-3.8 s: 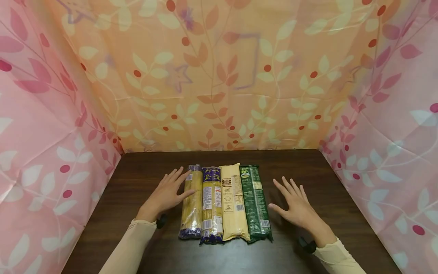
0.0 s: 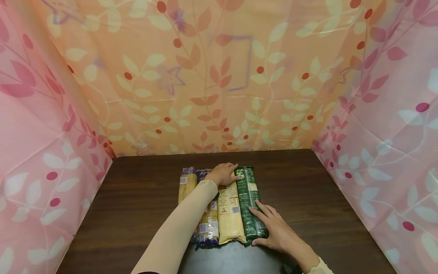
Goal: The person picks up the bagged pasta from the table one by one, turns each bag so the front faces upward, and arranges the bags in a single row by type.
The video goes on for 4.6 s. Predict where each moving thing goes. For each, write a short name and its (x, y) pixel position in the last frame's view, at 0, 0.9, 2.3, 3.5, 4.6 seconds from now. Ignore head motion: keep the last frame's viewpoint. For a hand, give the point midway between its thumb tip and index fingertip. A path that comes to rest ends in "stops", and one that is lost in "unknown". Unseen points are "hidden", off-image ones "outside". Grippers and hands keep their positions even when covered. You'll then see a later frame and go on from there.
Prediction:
green pasta bag with red label: (250, 203) (251, 204) (252, 202) (251, 197) (251, 193)
right hand: (249, 226) (251, 224) (255, 221) (257, 216) (262, 212)

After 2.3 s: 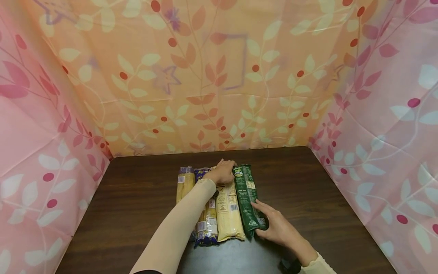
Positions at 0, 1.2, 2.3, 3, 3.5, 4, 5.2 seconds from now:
green pasta bag with red label: (249, 199) (248, 195) (248, 191) (249, 189) (250, 185) stops
left hand: (236, 171) (238, 168) (237, 166) (236, 163) (234, 157) stops
right hand: (252, 218) (254, 213) (259, 209) (253, 208) (258, 200) (263, 198) (265, 197)

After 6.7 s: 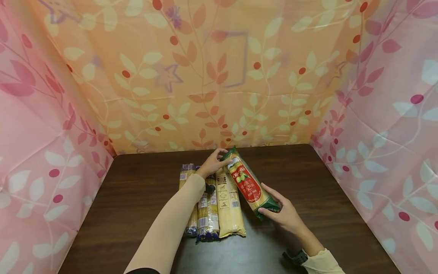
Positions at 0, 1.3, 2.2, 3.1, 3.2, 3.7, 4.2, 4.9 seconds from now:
green pasta bag with red label: (248, 182) (251, 186) (255, 190) (257, 192) stops
left hand: (229, 157) (236, 159) (242, 163) (245, 165) (245, 165) (247, 165) (242, 164) (225, 164)
right hand: (261, 198) (262, 203) (263, 207) (263, 209) (264, 209) (266, 210) (266, 211) (257, 208)

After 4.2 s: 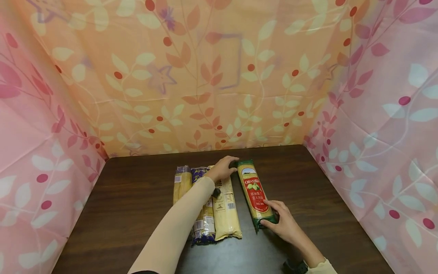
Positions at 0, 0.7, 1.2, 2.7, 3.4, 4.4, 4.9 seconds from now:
left hand: (238, 165) (220, 166) (215, 168) stops
right hand: (262, 212) (253, 209) (242, 213) (225, 223) (226, 220) (230, 218) (232, 215)

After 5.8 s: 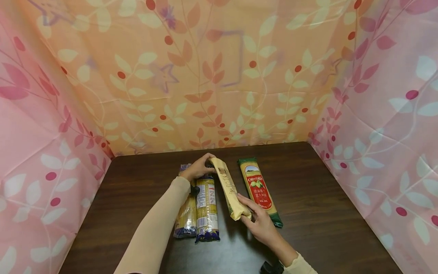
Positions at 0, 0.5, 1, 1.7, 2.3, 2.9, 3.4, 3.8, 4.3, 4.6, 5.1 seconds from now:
left hand: (215, 165) (215, 165) (215, 163) (214, 160) (215, 155) (215, 157) (213, 158) (211, 158) (211, 157) (212, 158) (215, 160)

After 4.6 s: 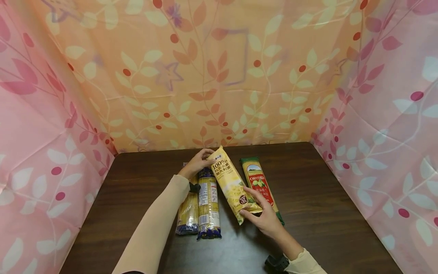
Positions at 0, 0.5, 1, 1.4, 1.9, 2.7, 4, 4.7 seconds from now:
pale yellow pasta bag: (232, 184) (232, 188) (232, 189) (234, 191) stops
left hand: (214, 157) (218, 158) (223, 159) (226, 161) (227, 163) (227, 163) (218, 163) (203, 167)
right hand: (242, 200) (239, 206) (237, 209) (238, 210) (238, 211) (238, 212) (233, 212) (215, 217)

